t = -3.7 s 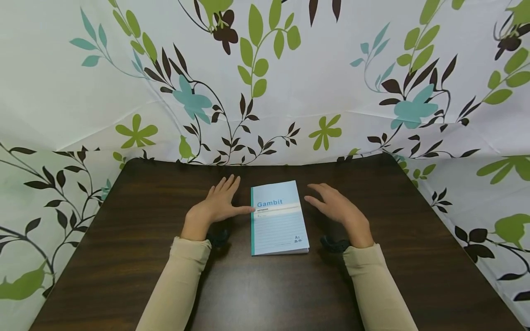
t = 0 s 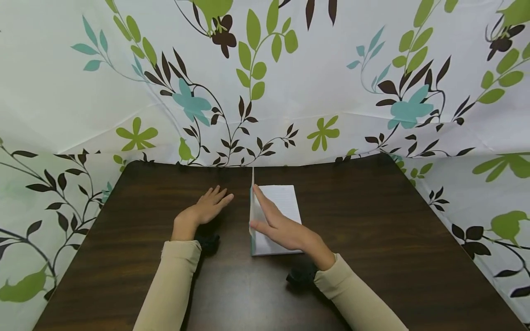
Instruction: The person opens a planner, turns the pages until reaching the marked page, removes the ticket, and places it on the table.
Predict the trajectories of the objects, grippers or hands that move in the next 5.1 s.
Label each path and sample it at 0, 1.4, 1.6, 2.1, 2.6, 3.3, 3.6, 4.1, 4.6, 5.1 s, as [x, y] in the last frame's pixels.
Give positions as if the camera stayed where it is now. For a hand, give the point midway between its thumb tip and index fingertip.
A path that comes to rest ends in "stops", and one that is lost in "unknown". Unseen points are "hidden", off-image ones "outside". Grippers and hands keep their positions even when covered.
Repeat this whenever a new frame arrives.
light blue Gambit notebook: [273, 217] [256, 217] stops
left hand: [226, 192] [204, 203] [206, 204] [208, 203] [208, 204] [207, 209] stops

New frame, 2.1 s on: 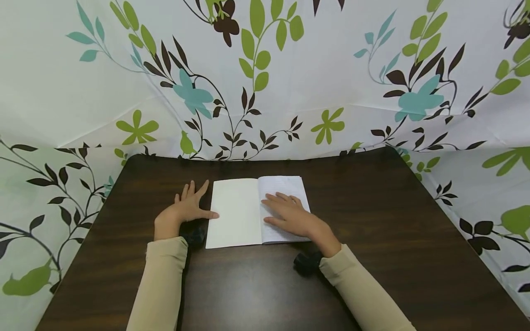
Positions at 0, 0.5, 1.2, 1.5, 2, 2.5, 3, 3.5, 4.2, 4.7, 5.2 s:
right hand: [262, 213] [295, 200] [295, 201] [293, 203] [296, 207] [299, 191] [289, 186] [279, 183] [249, 185] [233, 214] [243, 208]

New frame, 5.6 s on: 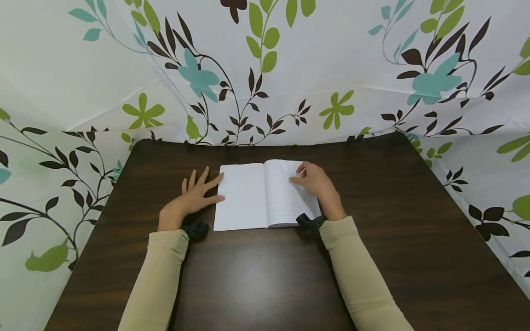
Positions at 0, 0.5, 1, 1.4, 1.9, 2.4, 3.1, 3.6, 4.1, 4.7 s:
right hand: [290, 177] [301, 181] [303, 181] [302, 174] [301, 176] [301, 169] [282, 161] [267, 159] [252, 164] [242, 170]

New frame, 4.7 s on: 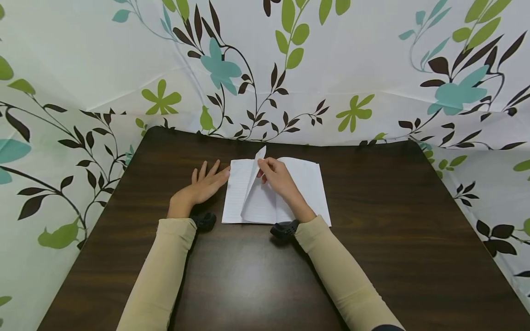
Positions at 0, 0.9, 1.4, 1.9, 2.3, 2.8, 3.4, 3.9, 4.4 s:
right hand: [256, 166] [280, 160] [316, 172] [313, 180] [316, 178] [316, 176] [314, 168] [303, 163] [292, 157]

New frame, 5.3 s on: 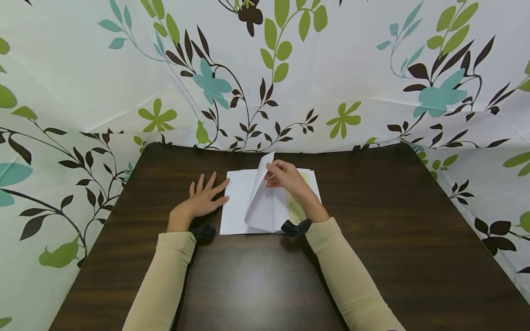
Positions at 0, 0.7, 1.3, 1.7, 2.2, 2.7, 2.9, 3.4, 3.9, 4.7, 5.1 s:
yellow paper ticket: [299, 199] [299, 199] [299, 199] [299, 199] [303, 200] [303, 200] [303, 200] [303, 196] [334, 192] [363, 201] [357, 199]
right hand: [264, 169] [251, 190] [265, 182] [311, 181] [311, 195] [309, 196] [309, 195] [313, 190] [347, 185] [374, 195] [368, 193]

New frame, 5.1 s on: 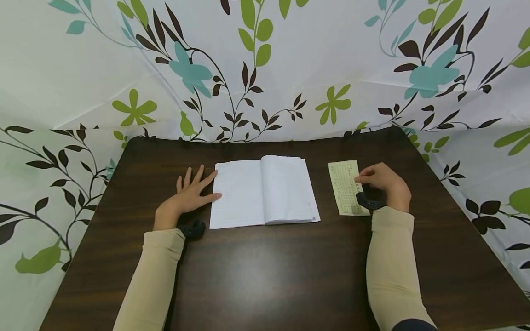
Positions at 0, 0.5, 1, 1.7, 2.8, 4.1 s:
right hand: [360, 181] [360, 182] [330, 166] [304, 169] stops

